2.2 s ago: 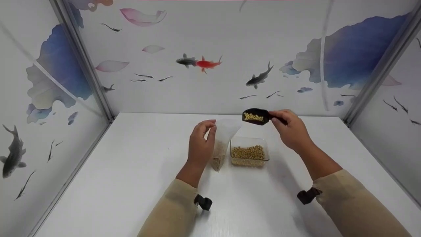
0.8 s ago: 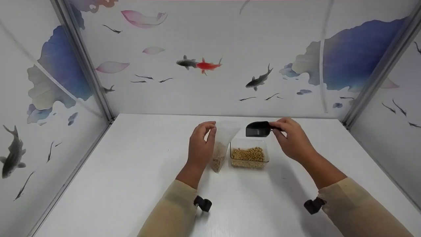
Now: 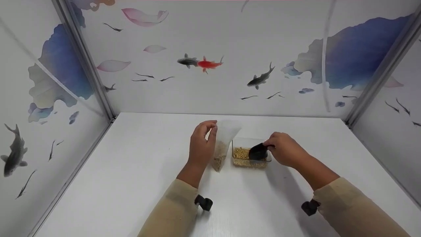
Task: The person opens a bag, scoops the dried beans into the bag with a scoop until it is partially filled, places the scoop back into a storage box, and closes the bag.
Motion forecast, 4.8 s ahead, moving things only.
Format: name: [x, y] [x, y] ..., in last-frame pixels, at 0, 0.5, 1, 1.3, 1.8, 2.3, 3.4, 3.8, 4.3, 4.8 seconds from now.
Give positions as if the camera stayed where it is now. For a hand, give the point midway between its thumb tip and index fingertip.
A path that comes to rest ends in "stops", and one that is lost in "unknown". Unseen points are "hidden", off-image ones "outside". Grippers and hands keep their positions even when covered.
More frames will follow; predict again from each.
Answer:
black plastic scoop: [259, 151] [252, 153] [246, 155] [246, 154] [247, 149] [255, 139] [246, 118] [250, 118] [261, 133] [260, 145]
right hand: [269, 148] [262, 150] [256, 153] [255, 153] [261, 148] [270, 139] [259, 117] [265, 119] [275, 132] [270, 141]

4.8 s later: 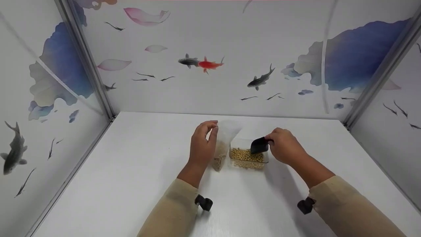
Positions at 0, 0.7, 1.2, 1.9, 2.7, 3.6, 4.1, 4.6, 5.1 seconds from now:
black plastic scoop: [260, 145] [247, 149] [244, 150] [246, 148] [256, 137] [249, 119] [252, 120] [261, 132] [260, 151]
right hand: [270, 141] [258, 145] [255, 147] [259, 146] [271, 137] [264, 118] [267, 119] [275, 132] [270, 147]

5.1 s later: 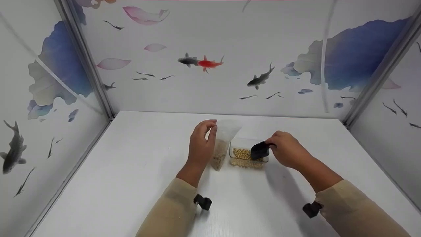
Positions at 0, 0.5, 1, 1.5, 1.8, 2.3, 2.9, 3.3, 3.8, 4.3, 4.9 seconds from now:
black plastic scoop: [260, 150] [256, 153] [246, 153] [244, 153] [244, 151] [250, 146] [258, 123] [249, 118] [253, 119] [262, 130] [260, 147]
right hand: [270, 146] [265, 150] [256, 151] [256, 151] [257, 150] [264, 146] [275, 125] [264, 118] [267, 118] [277, 129] [270, 143]

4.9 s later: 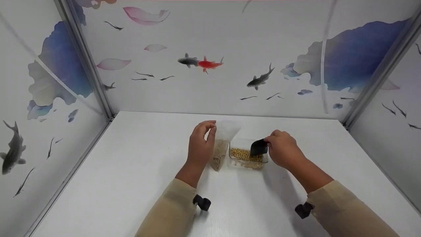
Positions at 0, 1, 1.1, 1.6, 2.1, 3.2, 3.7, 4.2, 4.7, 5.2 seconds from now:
black plastic scoop: [259, 147] [243, 150] [243, 150] [248, 147] [257, 140] [260, 119] [269, 121] [264, 123] [248, 151] [247, 153]
right hand: [269, 144] [254, 149] [255, 148] [259, 147] [266, 140] [261, 121] [261, 122] [272, 126] [254, 147] [253, 148]

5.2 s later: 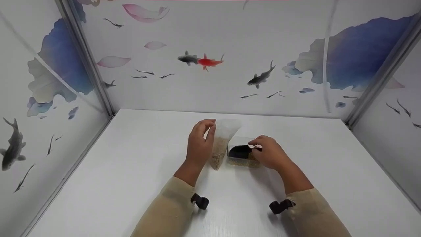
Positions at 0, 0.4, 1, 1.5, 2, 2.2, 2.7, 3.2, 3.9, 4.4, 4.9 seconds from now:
black plastic scoop: [241, 151] [257, 161] stops
translucent zip bag: [220, 144] [220, 145] [223, 154] [217, 158] [217, 159] [217, 159] [217, 160] stops
left hand: [219, 126] [219, 127] [223, 135] [212, 128] [217, 133] [215, 136] [218, 141] [209, 140] [206, 139] [213, 142] [215, 144]
right hand: [253, 147] [246, 137] [238, 139] [233, 142] [231, 142] [232, 141] [230, 142] [234, 143] [235, 143] [232, 145] [230, 148]

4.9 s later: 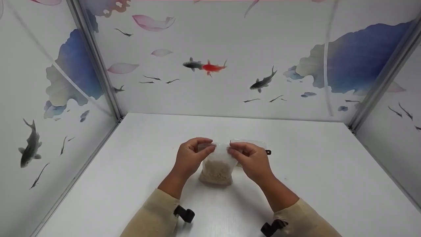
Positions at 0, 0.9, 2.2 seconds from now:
left hand: [218, 145] [225, 147] [205, 140]

